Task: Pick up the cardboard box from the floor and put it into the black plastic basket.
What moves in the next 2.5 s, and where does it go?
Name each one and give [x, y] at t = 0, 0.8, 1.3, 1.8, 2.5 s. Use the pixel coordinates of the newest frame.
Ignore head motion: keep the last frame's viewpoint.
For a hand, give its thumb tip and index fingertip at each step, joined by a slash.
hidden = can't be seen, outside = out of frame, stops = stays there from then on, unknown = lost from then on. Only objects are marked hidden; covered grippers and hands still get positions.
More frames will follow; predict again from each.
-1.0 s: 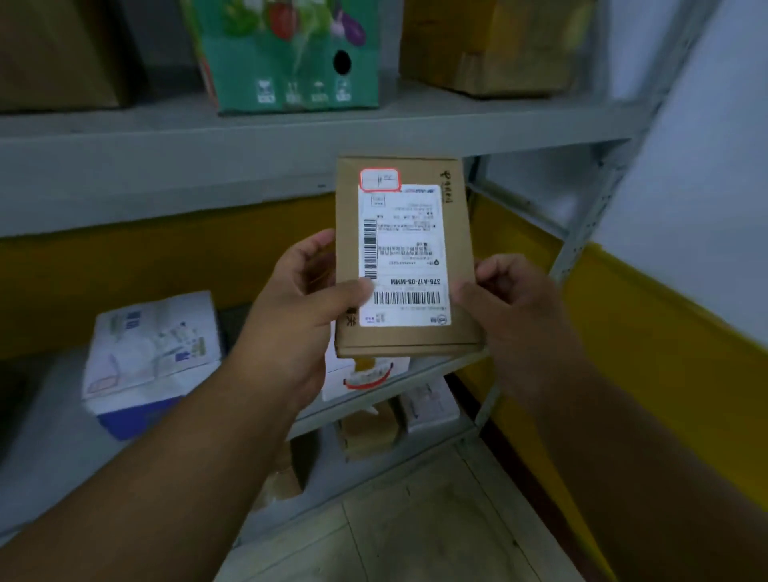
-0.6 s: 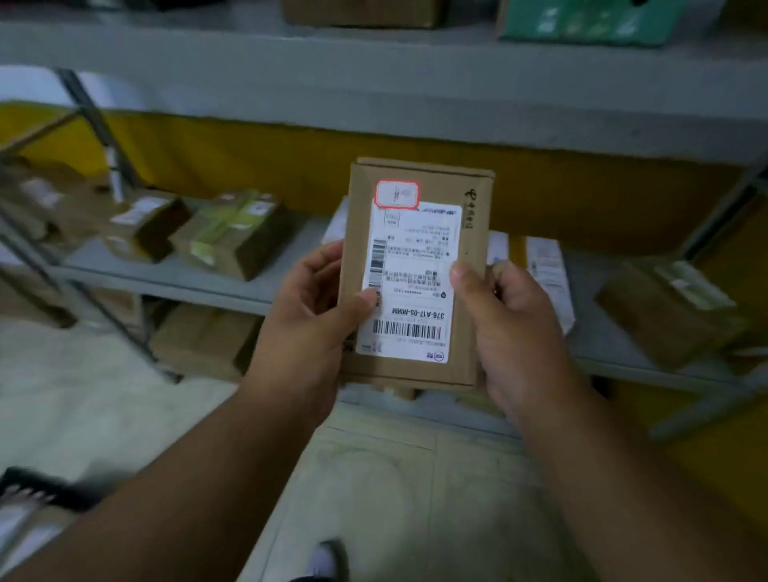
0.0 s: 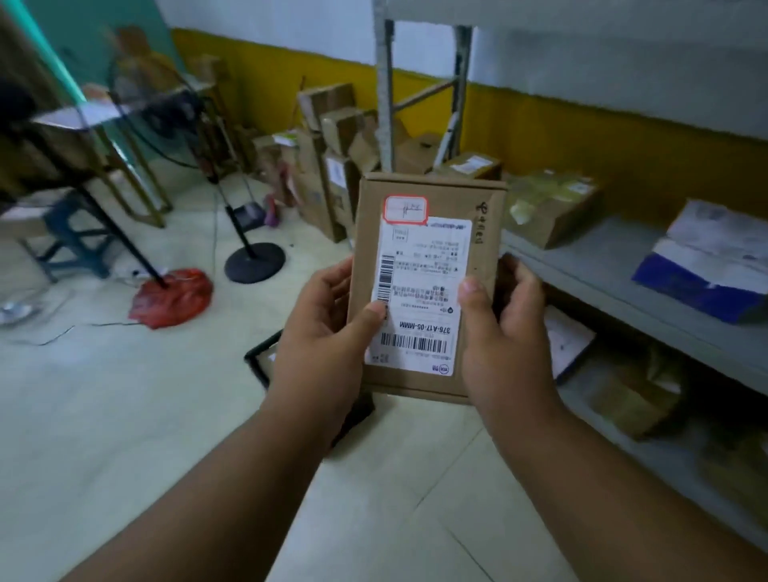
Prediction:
flat cardboard box with white shipping label and red-edged sticker: [426, 288] [90, 258] [161, 202] [216, 230] [294, 374]
left hand: [378, 308]/[367, 264] [51, 275]/[40, 253] [137, 211]/[134, 193] [201, 224]/[213, 213] [280, 369]/[292, 364]
right hand: [463, 281]/[483, 259] [112, 243]/[120, 241] [178, 198]/[181, 196] [226, 230]/[237, 229] [290, 382]/[304, 375]

